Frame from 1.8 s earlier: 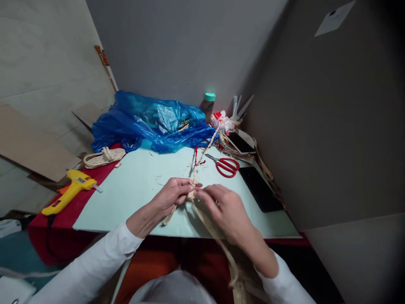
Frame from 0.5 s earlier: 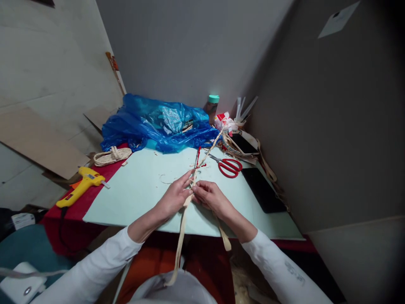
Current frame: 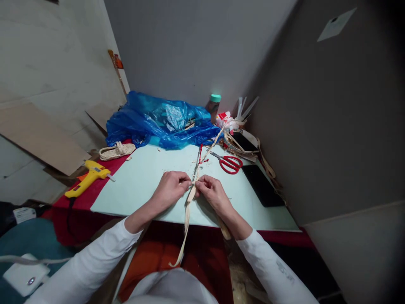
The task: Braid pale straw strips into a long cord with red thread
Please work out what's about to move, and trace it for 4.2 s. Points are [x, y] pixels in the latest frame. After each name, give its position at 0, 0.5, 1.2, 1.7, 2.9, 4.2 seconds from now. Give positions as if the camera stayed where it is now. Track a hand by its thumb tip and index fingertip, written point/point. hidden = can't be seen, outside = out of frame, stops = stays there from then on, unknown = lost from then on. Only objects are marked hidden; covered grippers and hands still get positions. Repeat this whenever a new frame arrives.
left hand: [191, 184]/[194, 189] [196, 199]/[202, 198] [203, 186]/[200, 192] [204, 187]/[204, 189] [192, 187]/[193, 194] [208, 187]/[201, 189]
right hand: [196, 182]/[198, 189] [197, 181]/[199, 186] [202, 186]/[202, 193] [202, 203]/[196, 194] [199, 184]/[198, 198] [202, 189]/[199, 197]

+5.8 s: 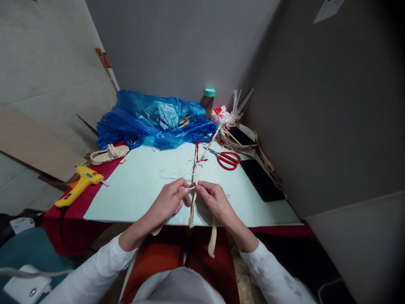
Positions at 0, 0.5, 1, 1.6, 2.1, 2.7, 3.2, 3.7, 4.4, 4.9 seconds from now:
left hand: [190, 189]/[191, 193] [200, 202]/[202, 208] [203, 188]/[201, 190] [199, 190]/[200, 196] [197, 190]/[198, 193] [190, 195]/[190, 209] [201, 202]/[197, 211] [204, 190]/[200, 193] [201, 193]/[202, 197] [200, 194]/[202, 195]
right hand: [196, 185]/[196, 198] [200, 186]/[193, 188] [202, 190]/[196, 198] [203, 207]/[197, 204] [203, 187]/[201, 193] [197, 187]/[199, 204] [202, 186]/[197, 194] [201, 190]/[201, 202] [205, 215]/[194, 202] [207, 191]/[204, 191]

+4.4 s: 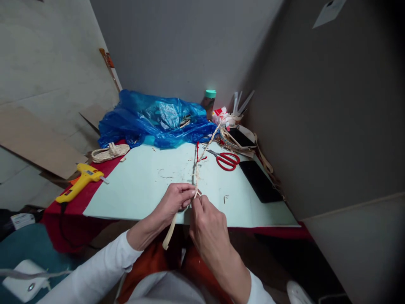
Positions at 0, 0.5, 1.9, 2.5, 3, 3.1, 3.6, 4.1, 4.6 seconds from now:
long pale straw strip: hidden hidden [262, 148] [262, 148] [261, 149] [260, 148] [253, 144] [220, 175] [213, 177]
left hand: [199, 192]/[200, 196] [198, 193]/[201, 194] [205, 189]/[205, 193] [203, 191]/[197, 195] [201, 190]/[194, 194] [200, 190]/[194, 193] [198, 190]/[193, 194] [194, 190]/[189, 193] [194, 190]/[189, 194]
right hand: [203, 214]/[192, 201] [205, 190]/[202, 190] [201, 191]/[198, 198] [208, 199]/[200, 193] [268, 165]/[265, 164] [266, 164]/[261, 165] [256, 164]/[250, 167] [227, 177]/[228, 185] [210, 172]/[212, 171]

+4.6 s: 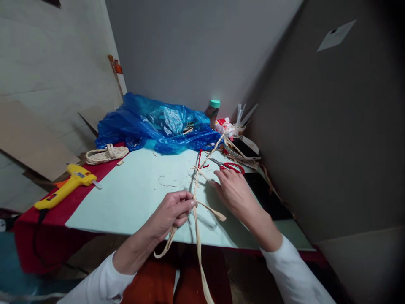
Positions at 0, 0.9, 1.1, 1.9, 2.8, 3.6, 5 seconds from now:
long pale straw strip: [218, 187] [249, 238] [249, 238] [244, 217] [240, 277] [148, 282] [150, 276]
left hand: [200, 201]/[194, 205] [200, 204]/[200, 207] [200, 204]/[199, 205] [202, 202]/[201, 205] [202, 207]/[204, 209] [196, 207]/[193, 194] [184, 206]/[189, 208]
right hand: [215, 182]/[216, 180] [205, 211]/[203, 218] [207, 215]/[204, 221] [207, 208]/[204, 209] [196, 228]/[194, 231] [195, 203]/[195, 207] [201, 208]/[203, 217]

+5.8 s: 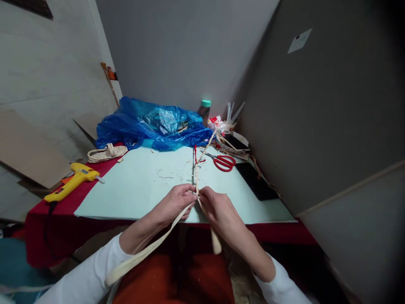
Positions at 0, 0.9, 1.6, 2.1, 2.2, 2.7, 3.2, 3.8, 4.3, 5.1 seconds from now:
long pale straw strip: [161, 239] [158, 250] [154, 245] [140, 269] [140, 287] [210, 255] [199, 253] [223, 241] [216, 252] [224, 255]
left hand: [201, 196]/[201, 196] [199, 197]/[202, 200] [197, 196]/[196, 195] [192, 199]/[192, 207] [195, 203]/[198, 209] [190, 185]/[192, 184] [205, 196]/[207, 193] [202, 199]/[199, 200] [202, 200]/[199, 204] [199, 197]/[198, 198]
right hand: [203, 197]/[200, 204] [200, 208]/[194, 208] [193, 192]/[194, 204] [196, 194]/[195, 208] [196, 194]/[195, 206] [200, 193]/[196, 200] [199, 197]/[194, 193] [202, 199]/[204, 206] [210, 199]/[209, 207] [201, 199]/[198, 198]

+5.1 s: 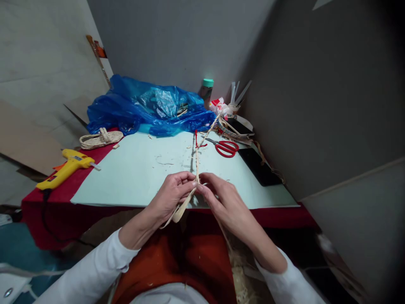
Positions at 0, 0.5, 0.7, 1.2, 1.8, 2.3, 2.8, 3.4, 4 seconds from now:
long pale straw strip: [227, 241] [224, 231] [226, 231] [227, 227] [239, 232] [265, 225] [254, 242] [185, 237] [194, 230]
left hand: [201, 184]/[199, 185] [193, 184]/[191, 188] [193, 184]/[193, 191] [196, 195]/[203, 195] [204, 182]/[203, 189] [203, 186]/[202, 192] [202, 187]/[202, 190] [201, 186]/[199, 185] [188, 189]/[187, 194]
right hand: [202, 186]/[199, 185] [196, 183]/[197, 197] [194, 183]/[194, 198] [201, 182]/[191, 184] [203, 185]/[192, 193] [206, 188]/[204, 191] [204, 201]/[198, 204] [201, 182]/[196, 190] [195, 186]/[201, 202]

